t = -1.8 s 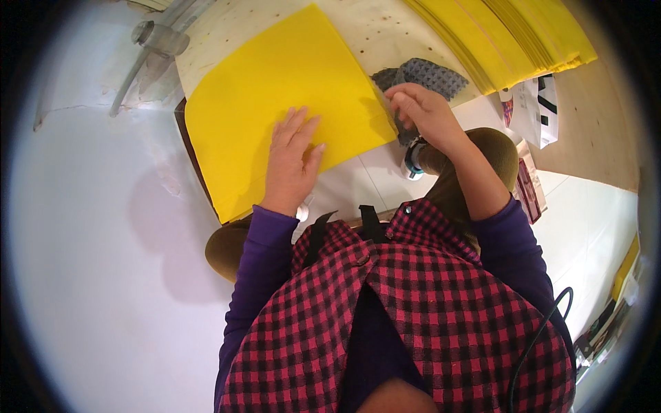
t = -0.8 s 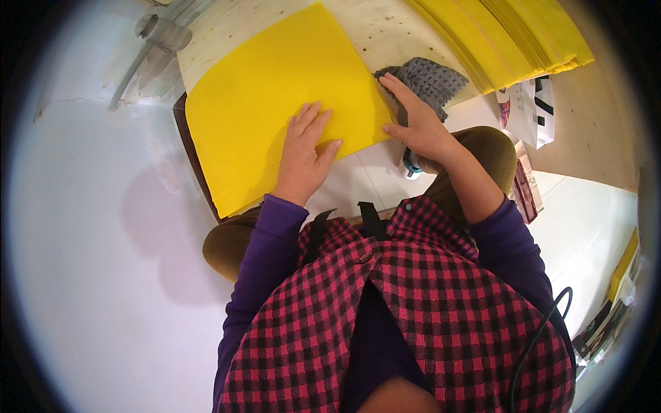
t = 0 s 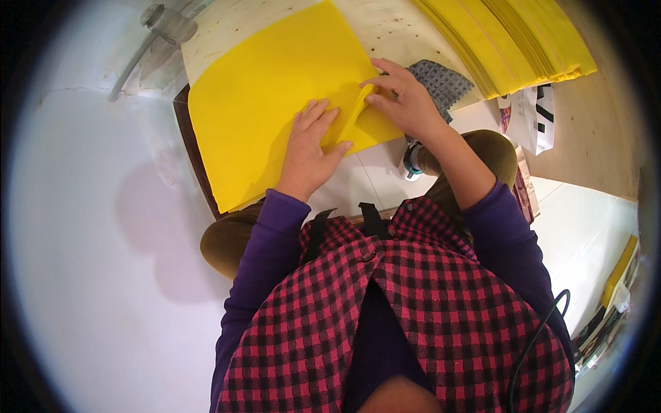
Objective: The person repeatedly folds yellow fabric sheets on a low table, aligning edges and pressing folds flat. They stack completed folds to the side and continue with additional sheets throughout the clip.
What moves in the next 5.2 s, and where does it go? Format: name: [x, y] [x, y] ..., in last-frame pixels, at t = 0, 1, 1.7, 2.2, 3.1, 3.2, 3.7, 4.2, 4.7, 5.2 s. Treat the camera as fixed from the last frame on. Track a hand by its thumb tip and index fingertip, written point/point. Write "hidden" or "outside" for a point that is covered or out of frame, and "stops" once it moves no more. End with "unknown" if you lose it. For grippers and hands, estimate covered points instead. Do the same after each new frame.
left hand: [344, 143]/[335, 112] [335, 130]/[332, 112] [327, 131]/[330, 112] [330, 132]/[329, 111] [331, 135]/[332, 111] [330, 134]/[329, 111] [333, 137]/[331, 111] [327, 134]/[329, 113] [327, 133]/[330, 112] [334, 137]/[333, 112]
right hand: [372, 98]/[366, 77] [387, 108]/[390, 103] [396, 121]/[393, 110] [389, 110]/[391, 105] [397, 90]/[396, 89] [404, 97]/[402, 96] [384, 107]/[377, 101] [397, 124]/[388, 114] [391, 115]/[390, 111] [384, 106]/[386, 101]

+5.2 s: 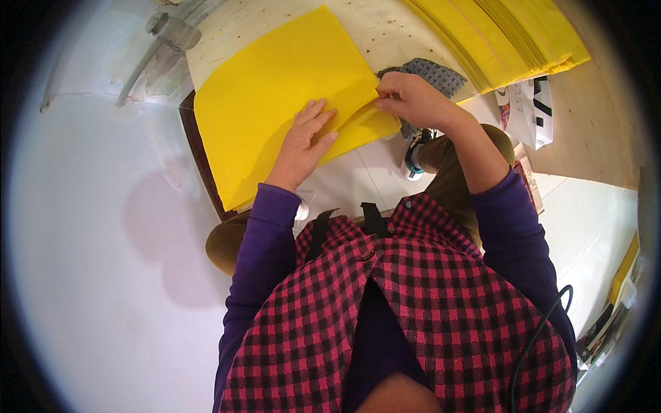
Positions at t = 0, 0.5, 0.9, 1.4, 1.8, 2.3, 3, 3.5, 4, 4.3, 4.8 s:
bunch of yellow fabric sheets: [287, 104] [286, 104] [279, 100] [275, 102] [271, 102] [272, 100] [274, 95] [274, 95] [278, 93] [269, 96] [275, 94]
left hand: [333, 135]/[332, 112] [329, 135]/[331, 112] [322, 140]/[325, 111] [227, 188]/[215, 169] [227, 179]/[223, 169] [222, 171]/[225, 167] [222, 163]/[224, 168] [226, 165]/[225, 173] stops
right hand: [380, 104]/[382, 100] [387, 103]/[375, 60] [367, 102]/[360, 91] [374, 100]/[368, 93] [379, 97]/[373, 91] [374, 70]/[374, 69] [372, 69]/[374, 67] [371, 72]/[378, 55] [363, 58]/[373, 32] [267, 136]/[262, 97] [329, 91]/[345, 54]

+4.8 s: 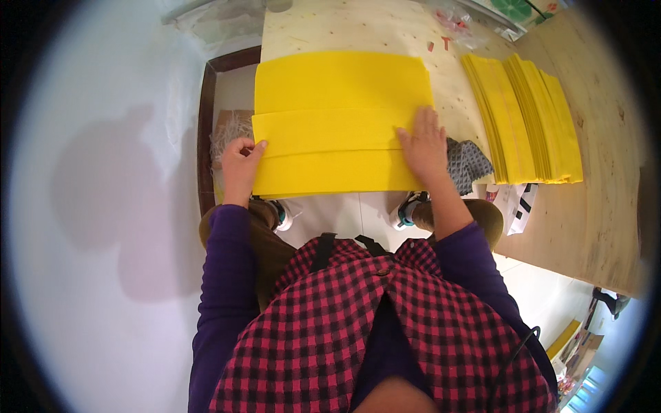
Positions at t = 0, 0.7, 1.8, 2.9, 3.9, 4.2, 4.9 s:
left hand: [263, 145]/[255, 149] [397, 135]/[382, 106] [302, 130]/[273, 108] [242, 150]/[252, 146] [260, 78]/[262, 78] [258, 80]/[261, 78] [256, 110]/[259, 102]
right hand: [394, 130]/[418, 107] [406, 127]/[430, 108] [372, 145]/[392, 115] [442, 137]/[433, 147] [421, 81]/[425, 86] [423, 81]/[424, 80] [430, 100]/[431, 100]

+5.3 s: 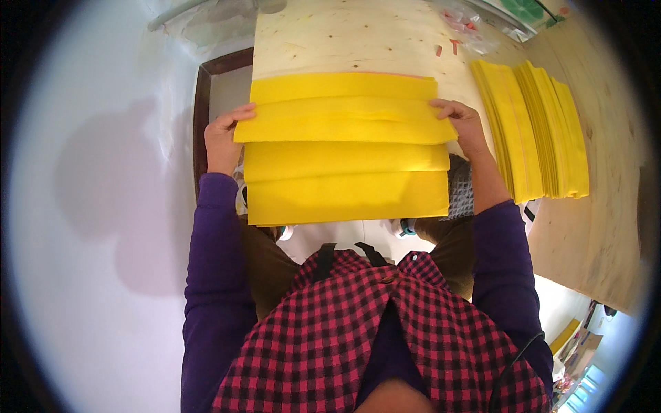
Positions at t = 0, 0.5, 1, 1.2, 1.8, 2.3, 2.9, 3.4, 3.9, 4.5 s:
left hand: [250, 120]/[253, 112] [249, 113]/[253, 102] [248, 119]/[254, 117] [248, 119]/[254, 117] [248, 119]/[253, 116] [248, 119]/[254, 118] [284, 97]/[286, 75] [342, 114]/[322, 89] [338, 121]/[322, 91] [320, 118]/[289, 93]
right hand: [439, 118]/[440, 117] [440, 117]/[442, 117] [443, 119]/[441, 118] [445, 119]/[440, 119] [446, 99]/[438, 88] [372, 121]/[385, 89] [371, 120]/[384, 89] [371, 119]/[385, 88] [323, 117]/[338, 85] [394, 120]/[422, 99]

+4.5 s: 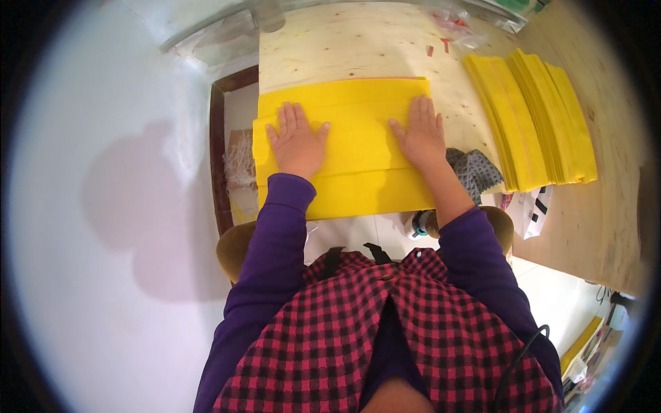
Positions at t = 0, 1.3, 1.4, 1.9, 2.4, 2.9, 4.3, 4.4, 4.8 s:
bunch of yellow fabric sheets: [346, 137] [345, 136] [346, 136] [348, 136] [346, 135] [336, 133] [412, 86] [413, 101] [445, 138]
right hand: [392, 121]/[417, 99] [384, 117]/[411, 94] [371, 117]/[398, 91] [381, 122]/[403, 97] [364, 106]/[365, 92] [341, 117]/[339, 101] [443, 116]/[431, 104] [450, 130]/[438, 117] [469, 185]/[468, 165]

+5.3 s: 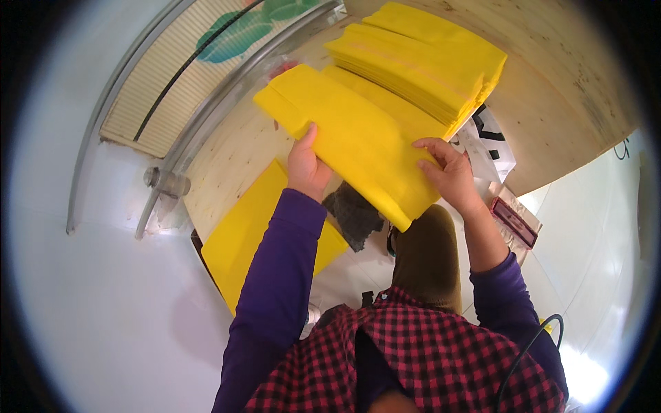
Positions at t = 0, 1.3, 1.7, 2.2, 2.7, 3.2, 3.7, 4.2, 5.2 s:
bunch of yellow fabric sheets: [351, 139] [368, 114] [377, 119] [379, 118] [379, 118] [373, 116] stops
gray patterned cloth: [354, 215] [354, 215] [354, 215] [354, 215] [354, 215] [354, 215] [354, 210] [354, 201] [352, 183]
left hand: [311, 123]/[319, 113] [336, 110]/[315, 98] [341, 119]/[323, 122] [348, 118]/[331, 119] [350, 116]/[338, 113] [331, 123]/[316, 122] [227, 241]/[218, 233] [209, 305]/[200, 297] [212, 328]/[205, 320]
right hand: [420, 164]/[415, 145] [430, 125]/[425, 116] [450, 166]/[451, 153] [433, 193]/[437, 192] [430, 189]/[442, 185] [428, 192]/[433, 190] [356, 205]/[339, 197] [350, 175]/[362, 175] [346, 157]/[358, 160]

